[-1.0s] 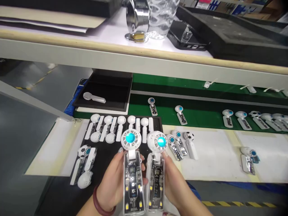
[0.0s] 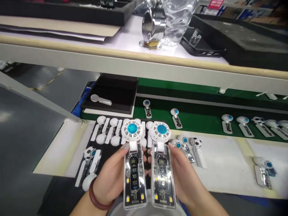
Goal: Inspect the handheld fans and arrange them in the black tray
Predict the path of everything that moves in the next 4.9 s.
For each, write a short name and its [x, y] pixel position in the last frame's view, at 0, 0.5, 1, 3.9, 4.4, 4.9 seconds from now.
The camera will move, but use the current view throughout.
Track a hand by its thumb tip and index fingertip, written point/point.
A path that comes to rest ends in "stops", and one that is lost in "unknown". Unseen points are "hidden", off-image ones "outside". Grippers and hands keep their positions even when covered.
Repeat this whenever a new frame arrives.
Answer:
white handheld fan: [134, 163] [122, 162] [102, 164] [104, 161] stops
white handheld fan: [162, 165] [158, 157] [150, 161] [114, 165] stops
white handheld fan: [148, 109] [148, 109] [148, 109] [148, 109] [145, 102] [155, 98]
white handheld fan: [176, 118] [176, 118] [176, 118] [166, 114] [213, 163] [209, 150]
left hand: [130, 149]/[141, 145] [120, 152]/[130, 146] [106, 165]/[105, 163] unknown
right hand: [167, 144]/[151, 145] [156, 141]/[142, 143] [140, 143]/[130, 148] [160, 110]/[164, 108] [210, 157]/[219, 155] [206, 142]/[211, 136]

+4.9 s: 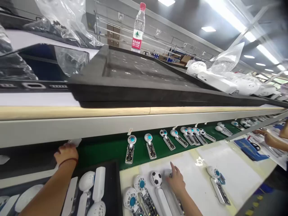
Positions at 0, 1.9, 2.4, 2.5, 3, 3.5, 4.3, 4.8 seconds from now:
white handheld fan: [73, 144] [189, 212] outside outside outside hidden hidden hidden
soccer-pattern handheld fan: [167, 139] [167, 139] [167, 139] [167, 139] [167, 139] [130, 153] outside hidden
left hand: [75, 146]/[73, 147] [183, 215]/[175, 202] unknown
right hand: [167, 176]/[170, 163] outside/[175, 207] [215, 209]/[190, 204] [215, 210]/[182, 203] [149, 177]/[141, 168] [124, 148]/[125, 147] outside unknown

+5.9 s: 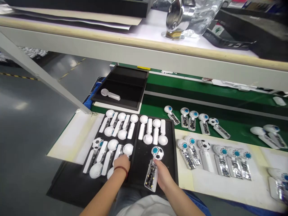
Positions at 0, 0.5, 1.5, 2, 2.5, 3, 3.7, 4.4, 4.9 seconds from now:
soccer-pattern handheld fan: [153, 168] [175, 133] [172, 130] stops
white handheld fan: [171, 115] [171, 115] [161, 107] [184, 111] [197, 122] [221, 142] [224, 167] [240, 191] [234, 194]
white handheld fan: [184, 117] [184, 117] [179, 108] [247, 154] [238, 151] [257, 156] [270, 178] outside hidden
white handheld fan: [193, 120] [193, 120] [182, 110] [253, 163] [232, 157] [215, 161] stops
left hand: [130, 160]/[126, 160] [164, 145]/[165, 137] [162, 110]/[158, 110] [171, 114]/[168, 111] unknown
right hand: [154, 158]/[153, 158] [172, 129]/[173, 128] [173, 115]/[176, 115] [240, 161]/[240, 163] [225, 156]/[222, 155] [238, 163]/[235, 160] [237, 160]/[214, 162] [214, 165]/[194, 155] [209, 157]/[193, 154]

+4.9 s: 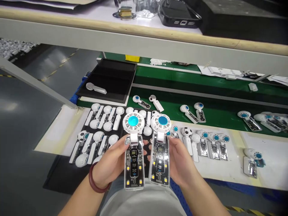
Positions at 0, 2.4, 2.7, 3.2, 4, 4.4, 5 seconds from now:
white handheld fan: [134, 151] hidden hidden hidden hidden [123, 151] [125, 146]
white handheld fan: [160, 150] hidden hidden hidden hidden [132, 154] [132, 154]
white handheld fan: [141, 102] [128, 149] [124, 162] [128, 169] [139, 147] [144, 151] [140, 153]
soccer-pattern handheld fan: [156, 103] [166, 154] [162, 161] [155, 173] [165, 155] [156, 157] [149, 155]
left hand: [130, 141]/[139, 137] [121, 133]/[135, 139] [118, 135]/[136, 149] [129, 153]/[140, 160] [141, 143]/[143, 133] [148, 154]/[146, 152] [135, 150]/[130, 149]
right hand: [166, 136]/[152, 135] [167, 161]/[171, 141] [165, 148]/[151, 151] [166, 146]/[144, 150] [173, 136]/[160, 140] [154, 151]/[155, 146] [147, 153]/[149, 148]

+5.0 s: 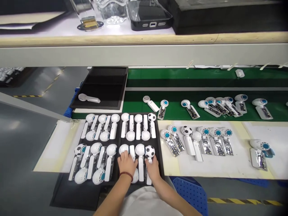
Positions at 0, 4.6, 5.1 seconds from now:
white handheld fan: [124, 155] [120, 162] [120, 162]
white handheld fan: [133, 163] [128, 160] [128, 160]
soccer-pattern handheld fan: [150, 162] [142, 158] hidden
white handheld fan: [151, 103] [134, 106] [158, 155]
left hand: [134, 158]/[130, 158] [114, 164]/[112, 156] [142, 131]/[145, 127]
right hand: [147, 159]/[150, 154] [137, 107]/[139, 107] [159, 162]/[156, 149]

